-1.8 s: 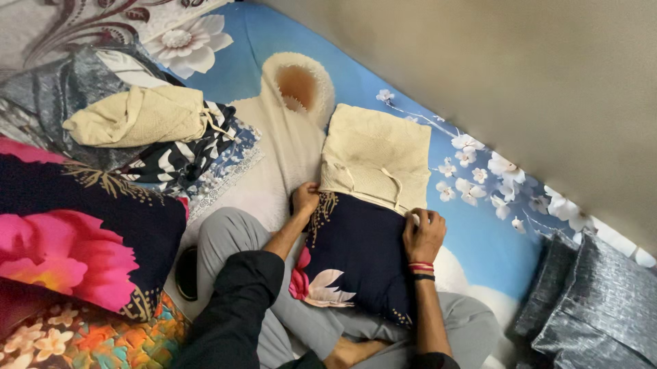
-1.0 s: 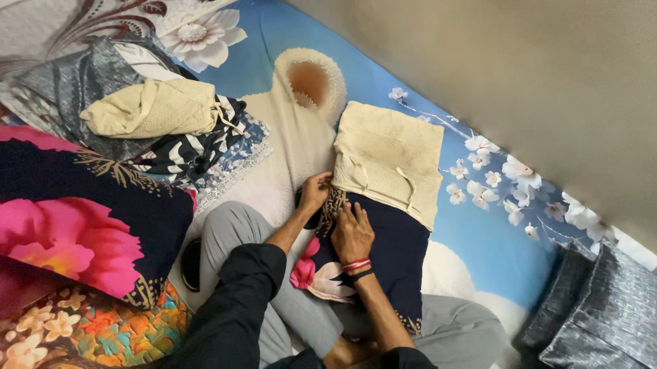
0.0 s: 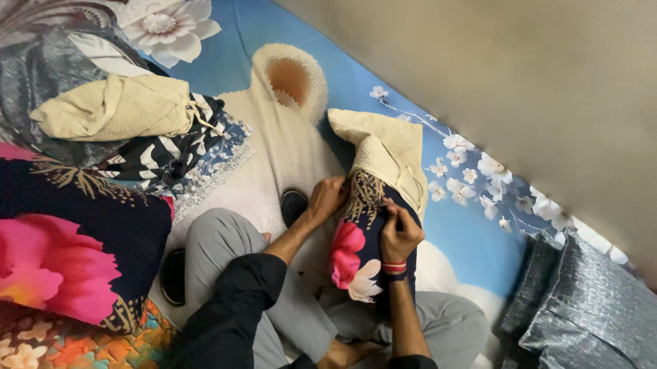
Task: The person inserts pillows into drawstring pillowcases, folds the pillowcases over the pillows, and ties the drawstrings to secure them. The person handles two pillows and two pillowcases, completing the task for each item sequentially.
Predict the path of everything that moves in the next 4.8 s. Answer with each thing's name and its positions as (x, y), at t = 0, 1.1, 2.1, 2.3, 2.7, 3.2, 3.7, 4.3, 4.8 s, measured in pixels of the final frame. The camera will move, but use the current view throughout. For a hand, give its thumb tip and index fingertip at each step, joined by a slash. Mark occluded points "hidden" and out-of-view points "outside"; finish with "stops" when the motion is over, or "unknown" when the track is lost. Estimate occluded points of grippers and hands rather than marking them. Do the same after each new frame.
navy pillow with pink flower print: (368, 238) (367, 240) (365, 241) (362, 241) (372, 248) (363, 255) (371, 257) (367, 258) (363, 258)
cream drawstring pillowcase: (388, 156) (384, 155) (383, 155) (384, 154) (381, 165) (396, 163) (393, 163) (390, 166) (388, 169)
left hand: (346, 185)/(344, 183) (346, 172)/(348, 168) (347, 171)/(346, 179) (353, 185)/(343, 192) (327, 193)/(337, 180) (340, 199)/(346, 189) (374, 209)/(368, 205) (371, 207)/(365, 206) (372, 205)/(362, 204)
right hand: (395, 204)/(391, 201) (385, 207)/(382, 203) (385, 205)/(382, 204) (383, 201)/(380, 198) (342, 219)/(343, 209) (367, 215)/(368, 208) (409, 211)/(409, 217) (431, 221)/(425, 224) (423, 224)/(415, 225)

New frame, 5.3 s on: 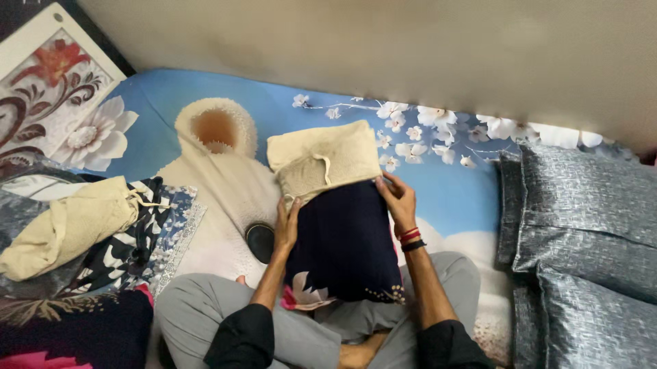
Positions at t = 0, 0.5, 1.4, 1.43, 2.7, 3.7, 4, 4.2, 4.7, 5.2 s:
navy pillow with pink flower print: (341, 241) (322, 243) (310, 246) (309, 247) (307, 259) (310, 259) (305, 251) (302, 251) (306, 252) (310, 256)
cream drawstring pillowcase: (324, 160) (313, 165) (303, 160) (302, 161) (297, 178) (297, 172) (292, 165) stops
left hand: (296, 201)/(282, 196) (253, 200)/(254, 193) (279, 165)/(270, 154) (281, 173)/(273, 161) (272, 200)/(270, 205) (247, 130)/(226, 118) (269, 197)/(263, 192) (278, 206)/(273, 197) (308, 179)/(306, 180) (305, 209)/(304, 202)
right hand: (375, 182)/(378, 171) (289, 224)/(283, 212) (333, 194)/(335, 191) (334, 194)/(337, 189) (333, 198)/(337, 209) (337, 136)/(340, 117) (323, 197)/(330, 195) (316, 208)/(321, 201) (328, 196)/(325, 185) (324, 203)/(327, 196)

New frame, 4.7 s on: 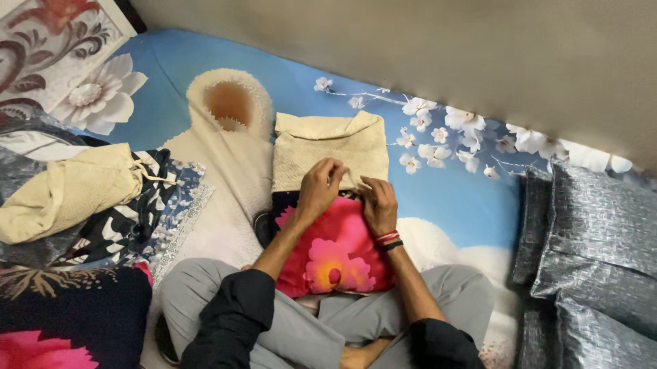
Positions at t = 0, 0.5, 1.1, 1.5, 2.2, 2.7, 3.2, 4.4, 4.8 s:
cream drawstring pillowcase: (331, 151) (333, 154) (337, 162) (338, 162) (341, 161) (335, 168) (332, 172) (326, 177) (332, 139)
left hand: (347, 171)/(344, 171) (340, 201)/(339, 194) (275, 195)/(279, 182) (273, 211)/(275, 192) (292, 195)/(289, 199) (290, 198)/(287, 202) (290, 199)/(289, 207) (278, 193)/(277, 198) (311, 185)/(311, 169)
right hand: (365, 191)/(364, 179) (358, 197)/(363, 190) (361, 201)/(365, 198) (356, 204)/(364, 201) (374, 193)/(378, 201) (376, 196)/(380, 199) (372, 192)/(376, 207) (370, 194)/(380, 180) (381, 182)/(377, 177)

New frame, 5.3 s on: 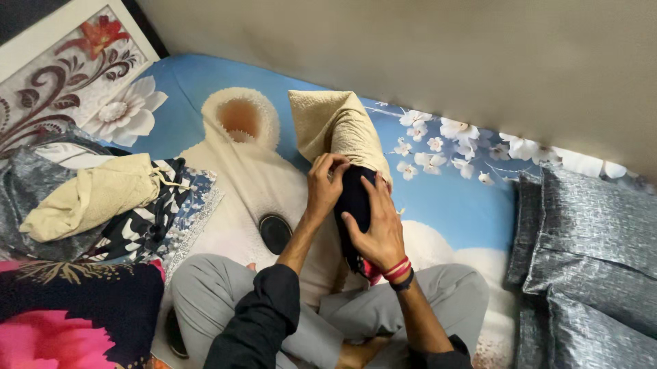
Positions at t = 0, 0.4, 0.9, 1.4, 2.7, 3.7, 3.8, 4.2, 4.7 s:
navy pillow with pink flower print: (357, 210) (385, 230) (349, 216) (335, 226) (341, 224) (340, 226) (340, 227) (334, 231) (354, 226)
cream drawstring pillowcase: (344, 131) (370, 138) (336, 132) (325, 156) (323, 163) (326, 156) (329, 156) (326, 159) (331, 162)
left hand: (346, 164)/(344, 162) (373, 198)/(371, 186) (324, 181)/(335, 166) (308, 191)/(313, 183) (277, 227)/(276, 220) (325, 204)/(319, 195) (318, 201)/(315, 196) (302, 181)/(298, 185) (369, 197)/(364, 188)
right hand: (346, 215)/(368, 177) (385, 197)/(416, 160) (388, 190)/(387, 176) (320, 223)/(330, 200) (315, 237)/(300, 217) (364, 185)/(367, 190) (365, 184)/(368, 190) (365, 182)/(368, 193) (384, 206)/(387, 208)

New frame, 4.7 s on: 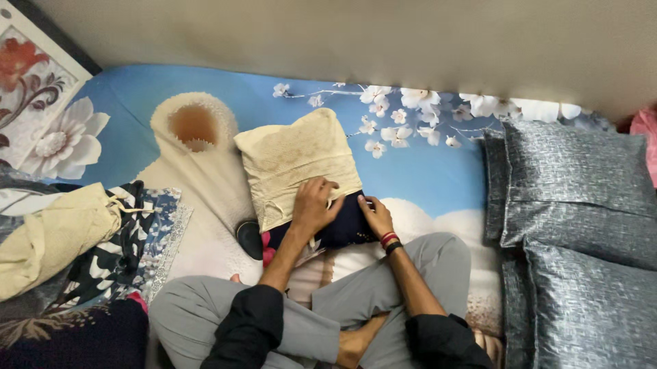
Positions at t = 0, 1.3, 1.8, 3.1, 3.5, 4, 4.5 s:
navy pillow with pink flower print: (334, 225) (326, 223) (305, 237) (319, 221) (339, 220) (311, 231) (309, 228)
cream drawstring pillowcase: (298, 166) (303, 164) (290, 173) (274, 162) (296, 173) (297, 169) (299, 169)
left hand: (341, 196)/(334, 188) (293, 214)/(296, 202) (250, 229)/(248, 215) (384, 201)/(381, 187) (329, 199)/(326, 186) (349, 216)/(338, 205) (363, 199)/(365, 197)
right hand: (361, 198)/(365, 199) (355, 204)/(364, 196) (328, 220)/(338, 194) (335, 226)/(336, 213) (347, 221)/(332, 213) (319, 229)/(304, 239) (348, 228)/(363, 214)

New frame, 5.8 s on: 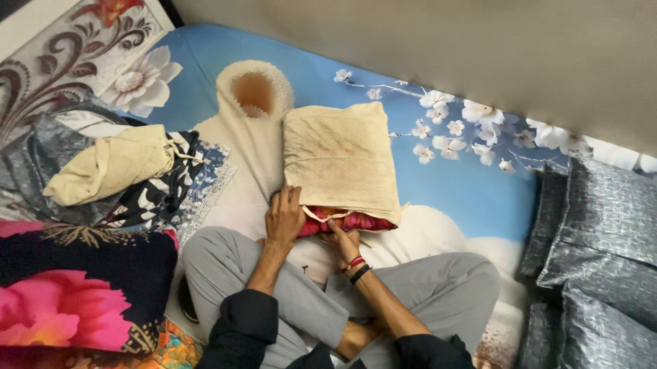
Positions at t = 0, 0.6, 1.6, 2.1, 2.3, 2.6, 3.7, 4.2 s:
navy pillow with pink flower print: (347, 220) (342, 221) (370, 207) (390, 201) (376, 200) hidden hidden hidden
cream drawstring pillowcase: (341, 162) (335, 162) (326, 154) (329, 157) (319, 156) (322, 171) (323, 171) (347, 168)
left hand: (295, 203)/(298, 186) (280, 229)/(283, 231) (340, 223)/(332, 195) (395, 174)/(392, 171) (384, 154)/(381, 154) (401, 197)/(393, 193) (400, 205)/(386, 204) (415, 225)/(413, 215)
right hand: (331, 221)/(335, 233) (331, 220)/(331, 213) (361, 203)/(351, 202) (366, 206)/(366, 202) (355, 211)/(360, 202) (358, 216)/(363, 205) (361, 223)/(361, 216) (378, 212)/(371, 201)

